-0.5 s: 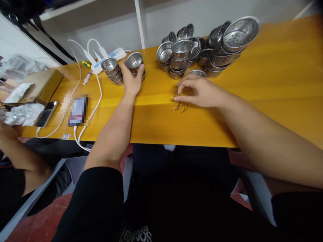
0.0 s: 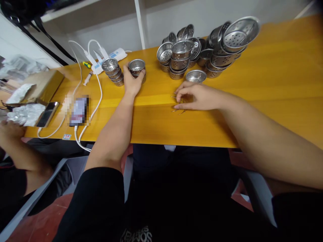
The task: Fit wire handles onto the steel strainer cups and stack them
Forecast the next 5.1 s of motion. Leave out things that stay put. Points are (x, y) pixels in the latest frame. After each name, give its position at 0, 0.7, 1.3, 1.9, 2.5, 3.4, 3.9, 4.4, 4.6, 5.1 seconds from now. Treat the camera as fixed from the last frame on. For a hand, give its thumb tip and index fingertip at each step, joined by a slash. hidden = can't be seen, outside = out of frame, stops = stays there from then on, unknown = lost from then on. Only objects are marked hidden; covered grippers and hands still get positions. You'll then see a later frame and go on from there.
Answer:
perforated steel strainer cup: (196, 77) (195, 79) (177, 75) (172, 78) (174, 80) (134, 59) (136, 61) (135, 61) stops
left hand: (145, 68)/(133, 61) (147, 69)/(133, 58) (180, 94)/(176, 67) (175, 92)/(176, 68) (174, 88)/(179, 68) (143, 61)/(132, 51) (140, 67)/(133, 55) unknown

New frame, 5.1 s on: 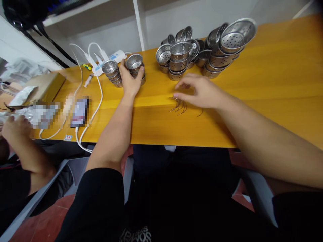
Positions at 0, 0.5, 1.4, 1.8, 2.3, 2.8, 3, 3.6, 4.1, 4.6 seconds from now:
perforated steel strainer cup: (181, 52) (181, 52) (188, 52) (176, 62) (171, 80) (170, 81) (171, 82) (169, 80) (163, 76) (172, 87)
left hand: (144, 66)/(129, 56) (171, 79)/(169, 62) (178, 92)/(179, 77) (174, 83)/(167, 59) (174, 92)/(176, 69) (177, 94)/(177, 69) (177, 93)/(178, 71) (174, 91)/(175, 67) (171, 89)/(166, 66) (178, 96)/(175, 87)
right hand: (171, 101)/(175, 96) (180, 75)/(186, 49) (191, 61)/(188, 62) (180, 74)/(177, 72) (172, 93)/(166, 91) (168, 98)/(165, 87) (168, 95)/(164, 81) (173, 90)/(172, 89) (179, 105)/(178, 101) (186, 95)/(194, 99)

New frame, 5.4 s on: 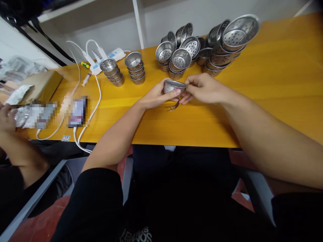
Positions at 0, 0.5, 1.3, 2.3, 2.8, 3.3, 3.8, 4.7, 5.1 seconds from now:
perforated steel strainer cup: (174, 88) (155, 64) (104, 59) stops
perforated steel strainer cup: (181, 59) (181, 59) (181, 59) (181, 59) (181, 59) (182, 62) (168, 74) (168, 80) (170, 80)
left hand: (181, 91)/(177, 87) (161, 75)/(151, 55) (111, 57)/(103, 58) (119, 51)/(124, 61) (171, 75)/(167, 67) (170, 85)/(169, 74) (172, 88)/(168, 62) (173, 93)/(172, 68) (173, 92)/(175, 71)
right hand: (174, 87)/(182, 91) (175, 90)/(182, 93) (173, 95)/(178, 96) (173, 92)/(178, 92) (176, 80)/(181, 72) (185, 69)/(184, 68) (169, 84)/(165, 80) (168, 87)/(172, 86) (169, 87)/(168, 83)

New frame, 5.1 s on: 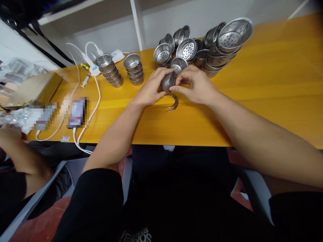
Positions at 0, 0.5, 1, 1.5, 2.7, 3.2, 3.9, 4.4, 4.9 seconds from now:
perforated steel strainer cup: (169, 81) (156, 61) (128, 54) (129, 57) (120, 58) stops
perforated steel strainer cup: (179, 65) (179, 65) (179, 65) (179, 65) (179, 65) (179, 65) (184, 68) (174, 69) (166, 80)
short stack of steel strainer cups: (137, 79) (137, 79) (137, 79) (140, 79) (128, 78) stops
left hand: (171, 92)/(173, 72) (161, 78)/(154, 50) (131, 63)/(127, 51) (133, 59)/(132, 54) (153, 78)/(147, 70) (152, 80)/(150, 73) (163, 84)/(161, 77) (172, 88)/(165, 64) (173, 90)/(172, 70)
right hand: (167, 88)/(166, 84) (177, 78)/(178, 76) (173, 84)/(170, 77) (172, 85)/(171, 80) (169, 102)/(175, 98) (175, 83)/(176, 75) (177, 78)/(184, 77) (173, 78)/(177, 78) (168, 88)/(167, 89)

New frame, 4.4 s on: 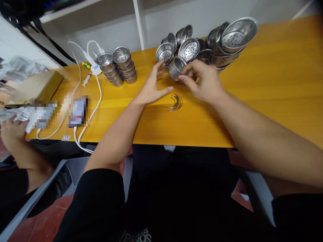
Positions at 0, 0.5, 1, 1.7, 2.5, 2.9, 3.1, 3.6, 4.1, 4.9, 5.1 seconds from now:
perforated steel strainer cup: (177, 68) (168, 79) (168, 81) (168, 81) (159, 79) (155, 79) (156, 79) (151, 77) (151, 77) hidden hidden
perforated steel strainer cup: (176, 78) (176, 78) (176, 78) (176, 78) (176, 78) (176, 78) (184, 76) (171, 76) (169, 80) (170, 78) (159, 69)
left hand: (173, 88)/(167, 64) (174, 90)/(174, 69) (177, 93)/(176, 73) (174, 94)/(173, 71) (168, 86)/(158, 77) (159, 86)/(152, 72) (162, 87)/(153, 71) (179, 93)/(174, 67) (177, 92)/(176, 69) (177, 90)/(172, 67) (169, 77)/(159, 58)
right hand: (175, 77)/(178, 78) (170, 88)/(169, 89) (168, 95)/(167, 87) (168, 88)/(172, 87) (172, 94)/(175, 91) (171, 93)/(177, 91) (185, 83)/(185, 78) (170, 88)/(172, 86) (171, 90)/(172, 86) (173, 90)/(176, 87) (170, 101)/(174, 96)

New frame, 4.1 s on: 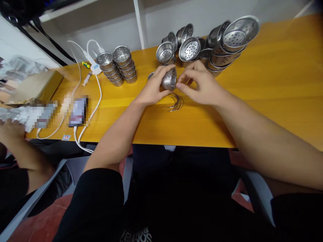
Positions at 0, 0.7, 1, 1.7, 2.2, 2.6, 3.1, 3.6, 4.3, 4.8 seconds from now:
perforated steel strainer cup: (169, 79) (170, 78) (159, 69) (155, 74) stops
pair of nested steel strainer cups: (240, 35) (240, 35) (240, 35) (240, 35) (240, 35) (240, 33) (240, 31) (234, 19) (168, 74) (168, 79)
left hand: (177, 92)/(177, 69) (177, 90)/(173, 67) (169, 77)/(159, 58) (161, 81)/(152, 69) (163, 82)/(151, 69) (162, 81)/(149, 66) (162, 79)/(149, 66) (167, 70)/(154, 48) (178, 84)/(170, 66) (174, 88)/(171, 72)
right hand: (171, 89)/(172, 86) (173, 90)/(176, 87) (170, 101)/(175, 96) (172, 107)/(176, 102) (172, 98)/(175, 94) unknown

